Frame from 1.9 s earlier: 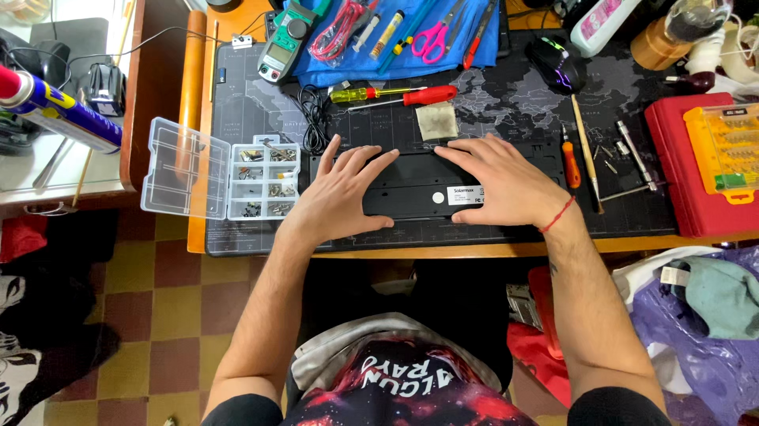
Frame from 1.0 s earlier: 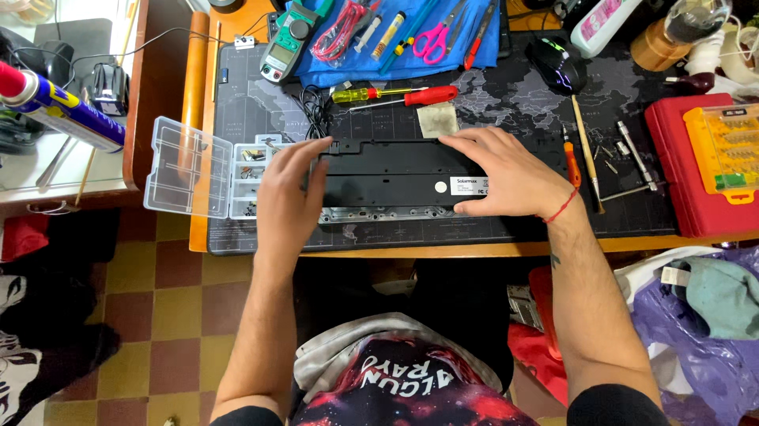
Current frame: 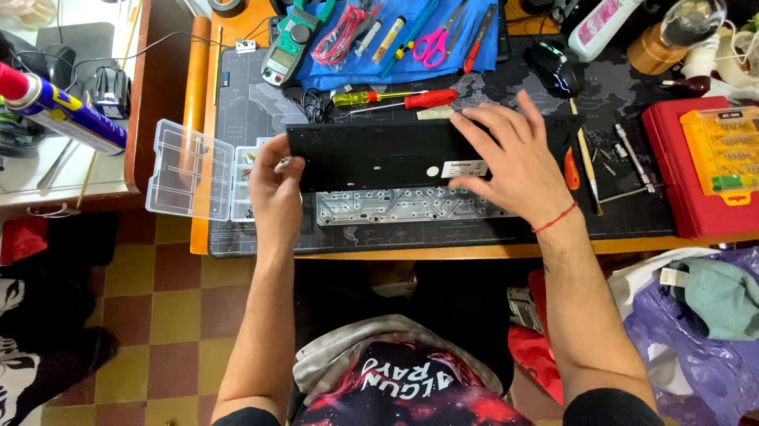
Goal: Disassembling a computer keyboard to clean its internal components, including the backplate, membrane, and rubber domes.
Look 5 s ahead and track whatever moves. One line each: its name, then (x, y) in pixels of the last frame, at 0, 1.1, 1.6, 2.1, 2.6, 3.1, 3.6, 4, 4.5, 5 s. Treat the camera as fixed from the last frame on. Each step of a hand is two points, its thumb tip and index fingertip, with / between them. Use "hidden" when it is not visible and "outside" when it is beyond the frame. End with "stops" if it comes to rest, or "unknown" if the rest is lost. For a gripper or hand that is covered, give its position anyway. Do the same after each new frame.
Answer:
black plastic keyboard back cover: (434, 153) (438, 166) (438, 179) stops
small beige cleaning cloth: (435, 114) (435, 114) (435, 114) (435, 114) (435, 114) (435, 114) (433, 119) (417, 136) (385, 174) (378, 189)
left hand: (298, 158)/(292, 135) (300, 181)/(306, 167) (313, 194)/(313, 175) (324, 195)/(319, 181) (324, 199)/(325, 191) (334, 190)/(339, 182) (345, 200)/(351, 193) (345, 201)/(351, 191) (398, 196)/(382, 168) (361, 185)/(370, 167)
right hand: (443, 186)/(449, 117) (479, 196)/(466, 198) (474, 209)/(466, 213) (474, 212)/(466, 219) (473, 212)/(467, 219) (466, 189)/(461, 184) (442, 142)/(438, 130) (439, 126)/(430, 118) (391, 181)/(386, 171) (387, 194)/(395, 145)

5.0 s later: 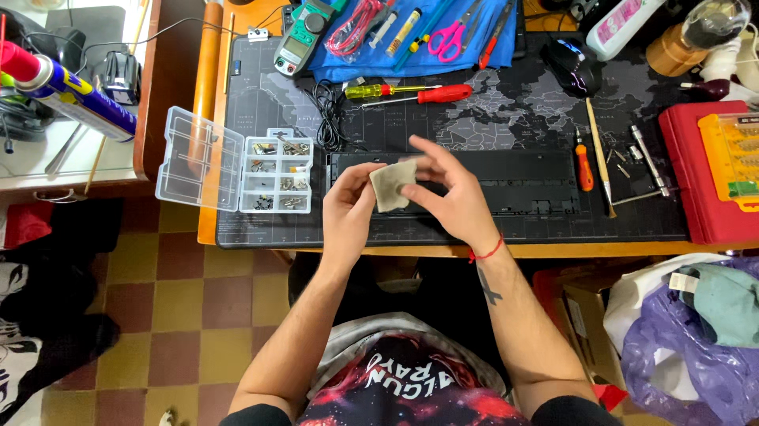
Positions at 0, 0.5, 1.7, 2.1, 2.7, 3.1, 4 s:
small beige cleaning cloth: (393, 186) (443, 157) (390, 164) (346, 162) (347, 172) (450, 161) (486, 166)
left hand: (374, 181)/(384, 163) (375, 195)/(377, 187) (376, 211)/(378, 203) (372, 212)/(372, 207) (348, 215)/(338, 201) (372, 212)/(361, 196) (455, 209)/(447, 195)
right hand: (400, 191)/(410, 141) (448, 165)/(447, 162) (388, 197)/(381, 173) (349, 183)/(340, 165) (356, 181)/(348, 181) (450, 177)/(442, 166) (464, 191)/(464, 169)

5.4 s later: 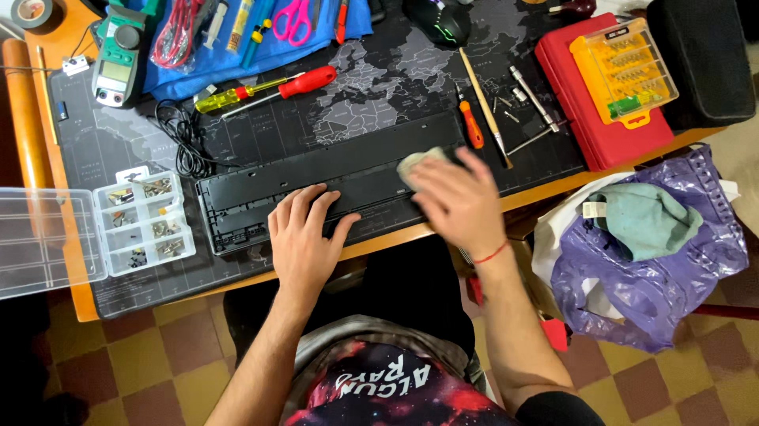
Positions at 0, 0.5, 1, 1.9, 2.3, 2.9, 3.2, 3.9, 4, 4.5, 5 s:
black plastic keyboard back cover: (337, 181) (337, 178) (337, 179) (328, 183) (322, 186) (319, 189) (317, 189) (316, 191) (317, 190) (318, 186) (326, 183)
small beige cleaning cloth: (420, 166) (360, 187) (352, 187) (274, 207) (338, 186) (215, 219) (236, 209) (208, 225) (229, 216) (344, 185) (250, 179)
left hand: (357, 212)/(334, 194) (355, 215)/(322, 180) (281, 236)/(247, 214) (213, 244)/(212, 239) (206, 252)/(205, 248) (204, 256)/(202, 251) (205, 256)/(202, 253) (209, 256)/(201, 253) (210, 256)/(202, 252) (208, 257)/(198, 252) (254, 229)/(241, 221)
right hand: (409, 193)/(406, 178) (355, 219)/(350, 207) (351, 218)/(344, 205) (283, 234)/(272, 224) (341, 206)/(336, 203) (223, 240)/(220, 237) (240, 231)/(241, 227) (222, 249)/(217, 246) (238, 240)/(233, 235) (348, 200)/(342, 201) (259, 203)/(246, 196)

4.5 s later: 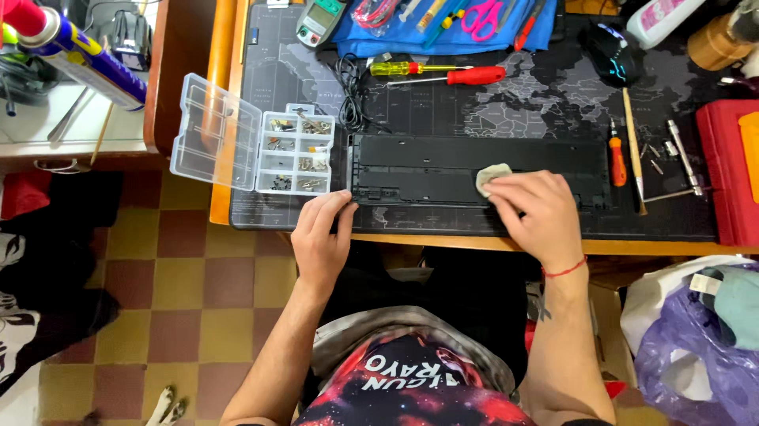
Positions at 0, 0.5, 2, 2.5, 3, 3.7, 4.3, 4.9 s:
small beige cleaning cloth: (492, 179) (408, 146) (497, 188) (576, 184) (545, 153) (573, 179) (622, 178) (544, 159)
left hand: (353, 202)/(350, 195) (398, 191)/(393, 181) (467, 199)/(467, 187) (492, 204)/(495, 190) stops
right hand: (490, 194)/(485, 192) (407, 170)/(397, 160) (489, 206)/(482, 202) (563, 200)/(557, 194) (535, 170)/(528, 167) (570, 197)/(566, 196) (614, 189)/(612, 187) (553, 170)/(547, 162)

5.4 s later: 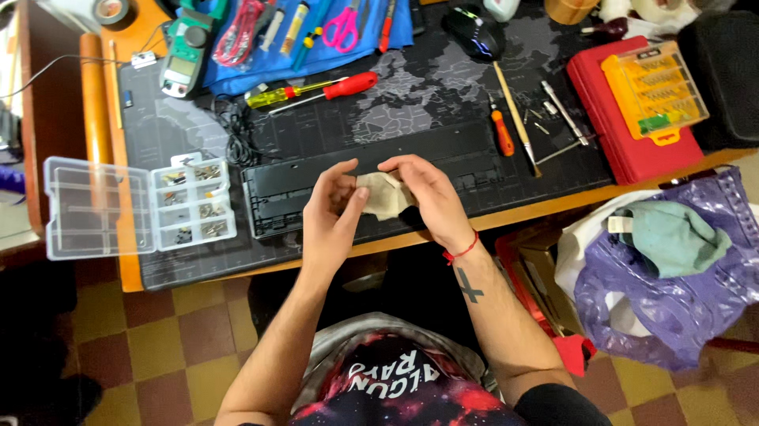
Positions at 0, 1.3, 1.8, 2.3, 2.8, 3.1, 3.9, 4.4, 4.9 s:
small beige cleaning cloth: (384, 195) (397, 81) stops
left hand: (360, 191)/(352, 163) (318, 199)/(323, 192) (314, 200)/(322, 193) (314, 201)/(323, 193) (312, 201)/(321, 193) (308, 202)/(318, 196) (311, 203)/(320, 196) (333, 222)/(309, 162) (333, 235)/(315, 154)
right hand: (402, 163)/(380, 162) (402, 67)/(398, 59) (405, 118)/(396, 105) (401, 145)/(405, 144) (396, 151)/(398, 159) (380, 193)/(391, 212) (366, 117)/(367, 113) (392, 219)/(377, 141) (398, 217)/(375, 141)

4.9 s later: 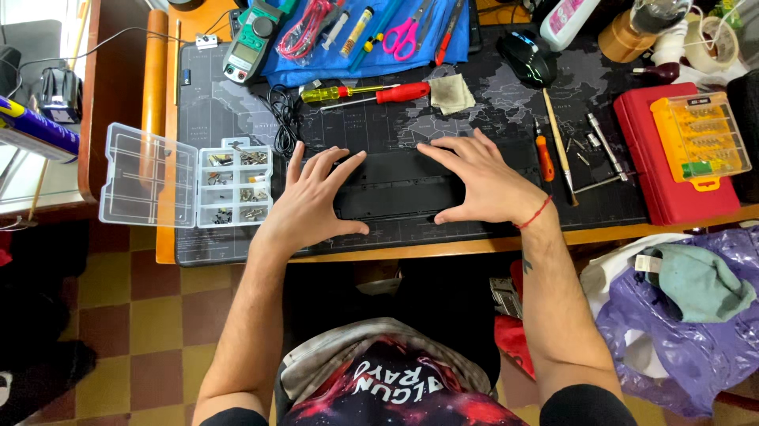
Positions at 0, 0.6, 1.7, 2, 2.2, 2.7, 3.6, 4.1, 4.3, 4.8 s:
left hand: (368, 236)/(363, 155) (363, 244)/(358, 162) (346, 172)/(337, 138) (364, 237)/(364, 156) (361, 232)/(366, 158) (362, 236)/(366, 159) (362, 238)/(365, 161) (370, 242)/(371, 161) (400, 247)/(401, 164) (397, 231)/(408, 166)
right hand: (434, 226)/(422, 150) (433, 227)/(415, 149) (455, 143)/(449, 136) (446, 143)/(441, 140) (443, 145)/(438, 144) (445, 149)/(444, 146) (443, 153)/(440, 147) (451, 150)/(449, 142) (446, 173)/(442, 166) (456, 230)/(446, 224)

